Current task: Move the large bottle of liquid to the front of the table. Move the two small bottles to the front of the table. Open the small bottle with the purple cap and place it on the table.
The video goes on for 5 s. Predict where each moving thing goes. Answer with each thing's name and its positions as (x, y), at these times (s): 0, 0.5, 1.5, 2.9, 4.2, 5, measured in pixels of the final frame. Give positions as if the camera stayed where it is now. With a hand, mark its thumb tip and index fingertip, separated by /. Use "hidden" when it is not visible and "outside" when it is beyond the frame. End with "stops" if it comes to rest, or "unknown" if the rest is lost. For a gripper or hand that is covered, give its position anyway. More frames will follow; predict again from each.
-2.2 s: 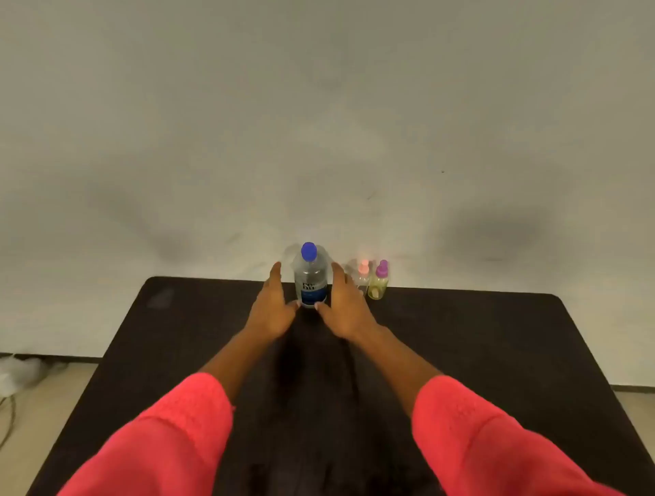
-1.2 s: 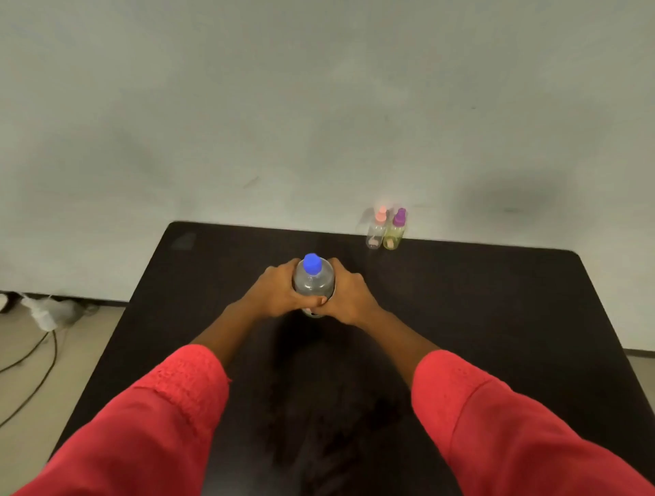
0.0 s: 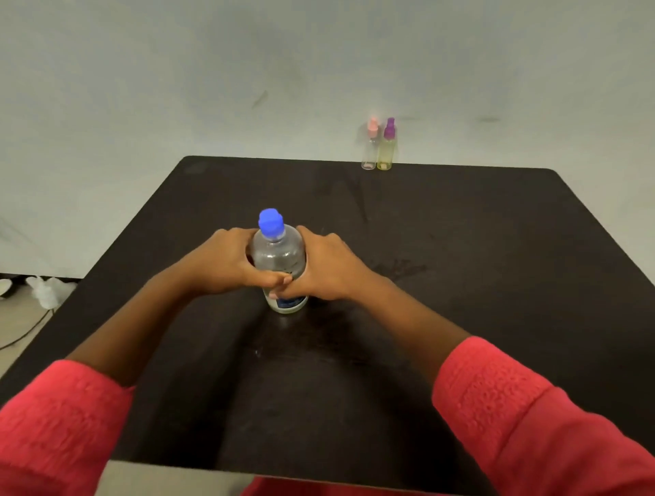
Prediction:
small clear bottle: (369, 153) (369, 153) (369, 153) (377, 181) (355, 278) (354, 277)
small yellowish bottle: (386, 154) (386, 154) (386, 154) (394, 181) (381, 277) (382, 281)
pink spray cap with tube: (372, 128) (372, 128) (372, 128) (379, 157) (360, 251) (353, 249)
purple spray cap with tube: (390, 129) (390, 129) (390, 129) (398, 156) (387, 251) (390, 251)
left hand: (285, 282)/(284, 261) (291, 286)/(287, 265) (396, 168)/(373, 164) (381, 188)/(377, 169) (362, 284)/(350, 250) (381, 296)/(344, 236)
right hand: (271, 292)/(284, 247) (263, 298)/(282, 247) (390, 192)/(406, 186) (386, 185)/(392, 178) (368, 283)/(384, 269) (375, 254)/(383, 232)

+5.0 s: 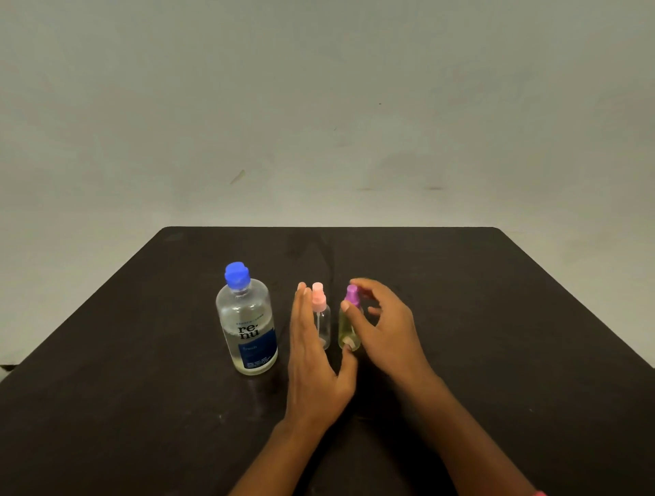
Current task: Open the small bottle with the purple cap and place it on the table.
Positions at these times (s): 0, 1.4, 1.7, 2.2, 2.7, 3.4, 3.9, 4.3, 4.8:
small yellowish bottle: (349, 327) (343, 343) (342, 341) (342, 342) (345, 344) (352, 342) (379, 328) (393, 291) (364, 273)
purple spray cap with tube: (352, 296) (364, 312) (365, 310) (362, 311) (373, 306) (414, 282) (464, 311) (458, 320) (458, 319)
left hand: (349, 342)/(308, 283) (363, 347)/(348, 310) (363, 348)/(348, 310) (364, 347)/(353, 314) (366, 349)/(350, 311) (370, 349)/(352, 311) (385, 336)/(367, 305) (393, 296)/(380, 271) (365, 275)/(346, 260)
right hand: (341, 302)/(347, 282) (353, 327)/(346, 302) (356, 324)/(347, 316) (344, 334)/(340, 314) (347, 317)/(357, 318) (405, 299)/(395, 286) (453, 309)/(463, 304) (444, 319)/(468, 304) (443, 317)/(468, 302)

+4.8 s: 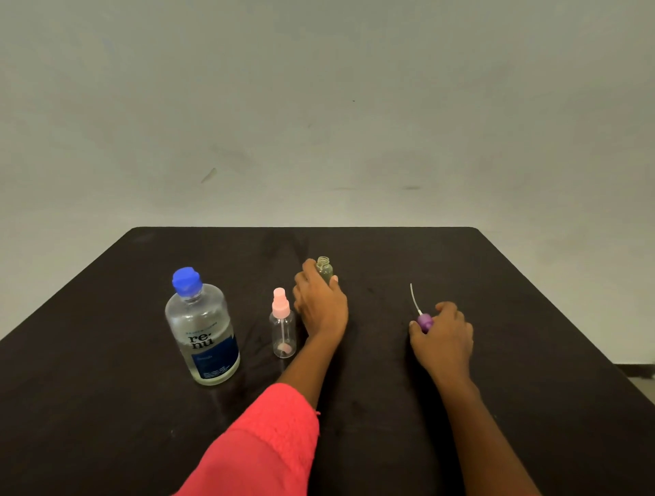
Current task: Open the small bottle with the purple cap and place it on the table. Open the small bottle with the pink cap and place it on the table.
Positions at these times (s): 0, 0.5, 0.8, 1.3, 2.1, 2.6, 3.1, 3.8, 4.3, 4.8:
small clear bottle: (283, 335) (283, 335) (283, 335) (283, 335) (289, 330) (296, 321) stops
small yellowish bottle: (324, 277) (311, 284) stops
pink spray cap with tube: (280, 303) (280, 303) (280, 303) (280, 303) (298, 303) (321, 306) (324, 312) stops
left hand: (334, 277)/(316, 262) (339, 275)/(286, 247) (382, 275)/(347, 220) (322, 327)/(268, 276) (303, 329)/(285, 292) (303, 331)/(300, 298) (296, 335)/(298, 300) stops
right hand: (413, 320)/(439, 305) (412, 320)/(438, 305) (410, 314)/(443, 304) (321, 280)/(331, 245) (284, 307)/(293, 292) (312, 313)/(311, 294) (313, 330)/(310, 304) (320, 302)/(316, 310) (316, 309)/(314, 312) (315, 317)/(313, 307)

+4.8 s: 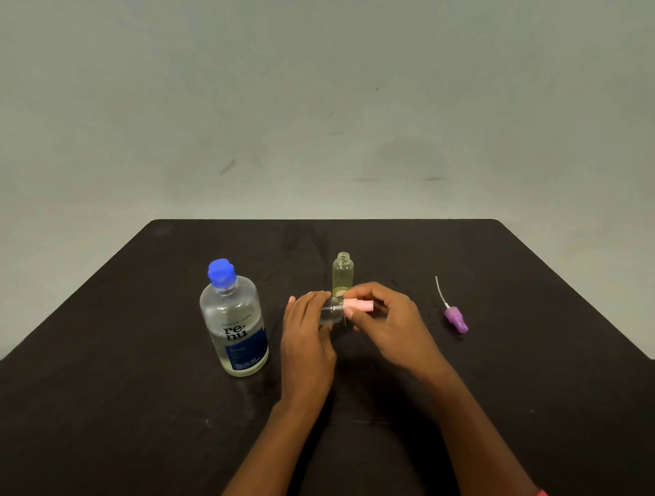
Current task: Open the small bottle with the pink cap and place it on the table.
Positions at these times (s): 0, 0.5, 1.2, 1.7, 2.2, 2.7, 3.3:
small clear bottle: (327, 312) (326, 312) (329, 314) (330, 313) (321, 308) (317, 307) (316, 306)
pink spray cap with tube: (358, 306) (357, 303) (360, 303) (360, 305) (417, 282) (440, 296) (432, 314)
left hand: (325, 331)/(330, 294) (324, 331)/(329, 294) (328, 330)/(332, 293) (328, 332)/(333, 294) (323, 324)/(317, 290) (321, 320)/(313, 286) (321, 318)/(311, 286)
right hand: (346, 309)/(343, 299) (344, 318)/(340, 292) (350, 295)/(346, 297) (347, 300)/(344, 299) (408, 281)/(403, 271) (437, 295)/(448, 279) (428, 309)/(448, 289)

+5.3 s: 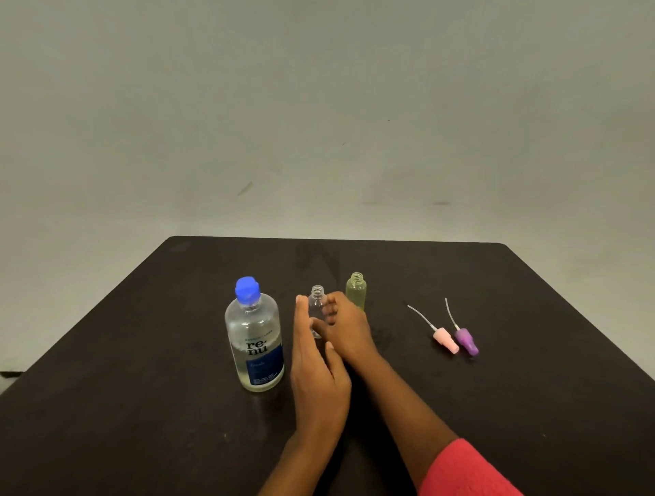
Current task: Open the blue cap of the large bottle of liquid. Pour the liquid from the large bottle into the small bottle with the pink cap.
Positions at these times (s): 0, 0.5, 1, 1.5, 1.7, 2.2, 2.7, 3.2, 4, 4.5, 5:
large clear bottle with blue label: (255, 342) (251, 337) (257, 342) (259, 344) (260, 346) (260, 336) (261, 336) (261, 336) (357, 333) (377, 324) (382, 323)
blue bottle cap: (247, 290) (246, 288) (247, 289) (243, 286) (240, 296) (271, 260) (434, 301) (435, 304) (436, 309) stops
left hand: (330, 344)/(304, 295) (277, 333)/(207, 289) (268, 314)/(250, 291) (264, 305)/(250, 305) (270, 303)/(255, 300) (285, 310)/(253, 286) (282, 308)/(252, 287) (281, 307)/(252, 287) (329, 287)/(309, 272) (343, 321)/(321, 297) (329, 315)/(313, 293)
right hand: (308, 321)/(319, 305) (223, 292)/(237, 276) (235, 297)/(231, 279) (224, 285)/(233, 269) (235, 300)/(213, 262) (258, 269)/(252, 251) (430, 301)/(432, 299) (385, 287)/(378, 279) (340, 346)/(358, 298) (353, 326)/(384, 285) (358, 322)/(389, 286)

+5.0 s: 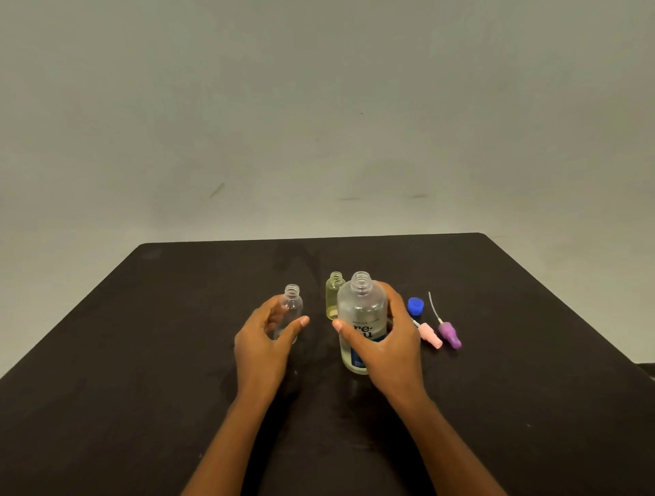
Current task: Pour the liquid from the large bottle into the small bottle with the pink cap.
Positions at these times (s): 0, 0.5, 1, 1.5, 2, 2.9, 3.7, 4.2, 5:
large clear bottle with blue label: (362, 323) (371, 308) (367, 310) (379, 311) (382, 312) (388, 310) (391, 310) stops
small clear bottle: (289, 314) (290, 321) (295, 324) (300, 328) (302, 330) (303, 332) stops
left hand: (307, 319)/(290, 296) (310, 328)/(298, 298) (317, 335)/(306, 303) (322, 339)/(311, 304) (323, 342)/(312, 306) (322, 343)/(313, 308) stops
right hand: (336, 325)/(366, 285) (344, 320)/(378, 278) (345, 328)/(369, 279) (355, 332)/(366, 280) (358, 332)/(366, 278) (366, 331)/(363, 279) (373, 332)/(362, 281) stops

